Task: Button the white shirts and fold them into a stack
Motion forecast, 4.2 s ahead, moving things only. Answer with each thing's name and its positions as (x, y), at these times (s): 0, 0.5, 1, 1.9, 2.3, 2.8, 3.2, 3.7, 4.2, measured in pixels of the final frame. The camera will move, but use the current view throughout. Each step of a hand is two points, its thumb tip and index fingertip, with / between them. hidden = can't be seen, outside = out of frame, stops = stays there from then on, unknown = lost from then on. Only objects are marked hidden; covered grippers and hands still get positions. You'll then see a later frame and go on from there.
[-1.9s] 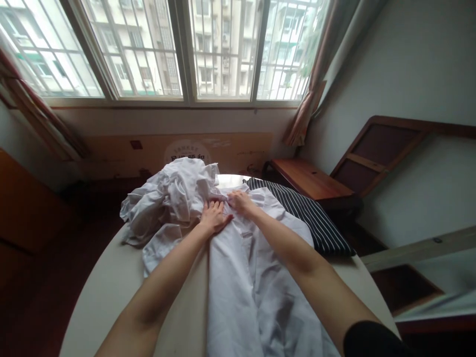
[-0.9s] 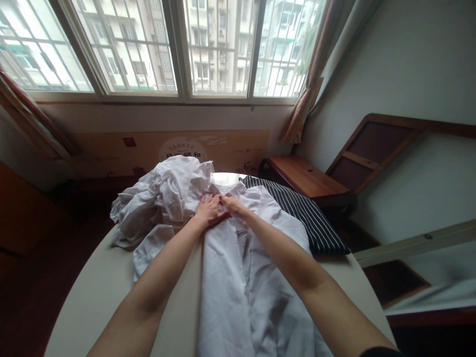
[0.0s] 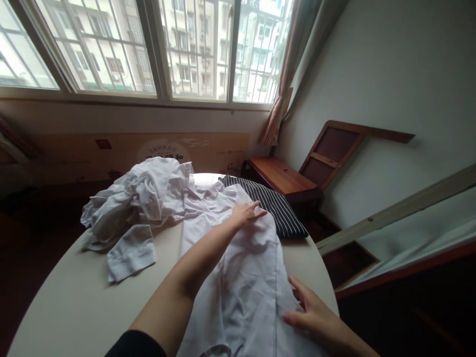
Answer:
white shirt: (239, 273) (225, 273) (214, 267) (215, 261) stops
left hand: (267, 212)/(257, 205) (242, 195)/(241, 196) (205, 202)/(208, 195) (215, 195)/(218, 191) (212, 193)/(213, 192) (214, 199)/(216, 192) (213, 191)/(215, 192) (212, 194)/(217, 189) (212, 180)/(211, 182)

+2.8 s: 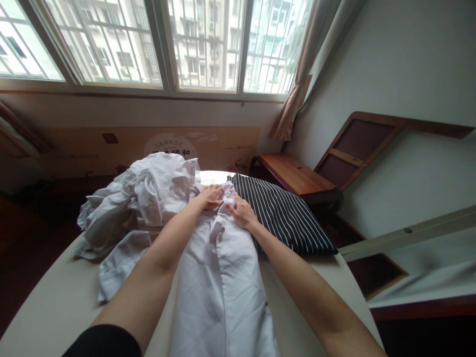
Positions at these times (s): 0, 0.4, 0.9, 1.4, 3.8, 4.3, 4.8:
white shirt: (222, 276) (223, 276) (221, 277) (222, 274) outside (206, 334) (205, 326)
left hand: (222, 201)/(225, 193) (222, 192)/(223, 193) (220, 195)/(225, 190) (220, 179)/(219, 182) unknown
right hand: (226, 205)/(233, 193) (222, 211)/(227, 198) (225, 207)/(227, 202) (220, 214)/(223, 201) unknown

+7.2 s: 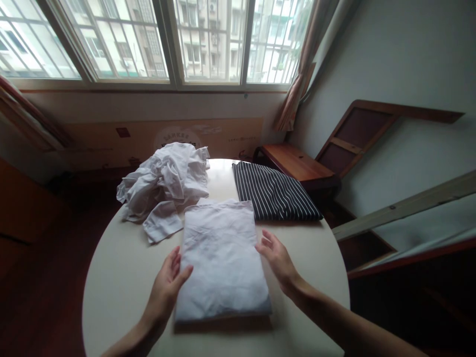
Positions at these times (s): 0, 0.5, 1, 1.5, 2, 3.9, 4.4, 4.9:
white shirt: (222, 261) (229, 266) (273, 168) (266, 185) (257, 179) stops
white shirt: (165, 184) (165, 184) (165, 184) (165, 184) (165, 184) (216, 268) (235, 281) (225, 270)
left hand: (189, 262)/(180, 245) (210, 271)/(210, 248) (254, 176)/(246, 157) (264, 221)/(267, 205) (241, 205)/(243, 193) (152, 192)/(149, 194) (227, 255)/(231, 238) (199, 223)/(201, 216)
right hand: (257, 241)/(261, 229) (256, 248)/(245, 231) (293, 170)/(287, 161) (278, 199)/(282, 192) (269, 192)/(273, 185) (276, 298)/(268, 296) (268, 231)/(268, 223) unknown

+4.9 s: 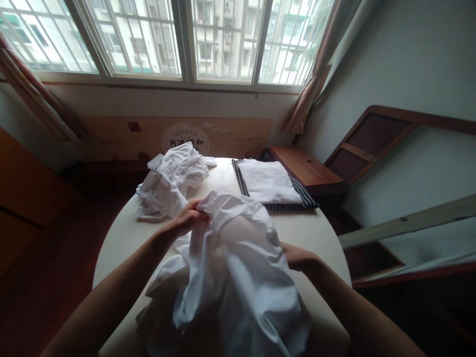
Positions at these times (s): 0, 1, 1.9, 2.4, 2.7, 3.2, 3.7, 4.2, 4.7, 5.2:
white shirt: (231, 268) (230, 257) (233, 247) (242, 308) (247, 201) (240, 192) (232, 189) (220, 186) (232, 194) (225, 184)
left hand: (207, 220)/(208, 213) (201, 249)/(202, 238) (177, 232)/(172, 209) unknown

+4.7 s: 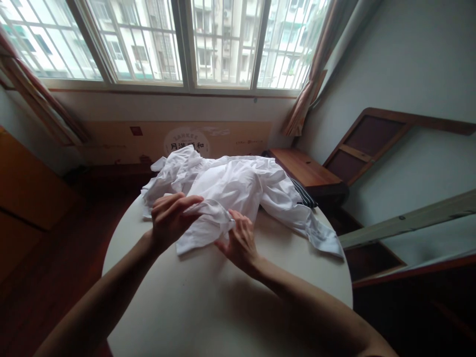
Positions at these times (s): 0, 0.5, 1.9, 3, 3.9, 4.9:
white shirt: (234, 193) (227, 183) (250, 219) (250, 225) (241, 229) (232, 225)
left hand: (203, 209)/(190, 200) (148, 180)/(149, 177) (264, 256)/(275, 236) (171, 145)/(168, 147) (238, 251)/(244, 231) (253, 224)/(252, 220)
right hand: (224, 235)/(226, 212) (307, 179)/(297, 183) (263, 229)/(255, 228) (231, 296)/(226, 295) (280, 228)/(281, 213) (335, 200)/(331, 198)

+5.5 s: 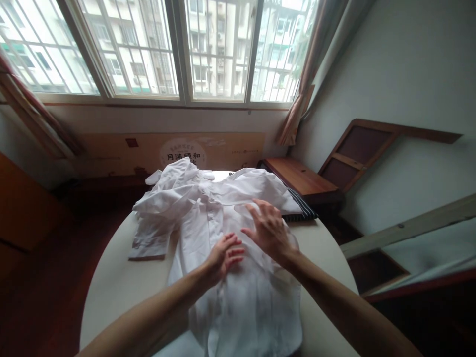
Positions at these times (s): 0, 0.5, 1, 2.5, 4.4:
white shirt: (227, 243) (234, 253) (236, 259) (230, 246) (220, 260)
left hand: (237, 235)/(237, 234) (232, 195)/(221, 193) (270, 146)/(267, 131) (271, 347)/(247, 344) (197, 194)/(187, 195)
right hand: (246, 227)/(244, 209) (309, 262)/(302, 252) (318, 319)/(297, 320) (256, 196)/(255, 198) (265, 190)/(260, 185)

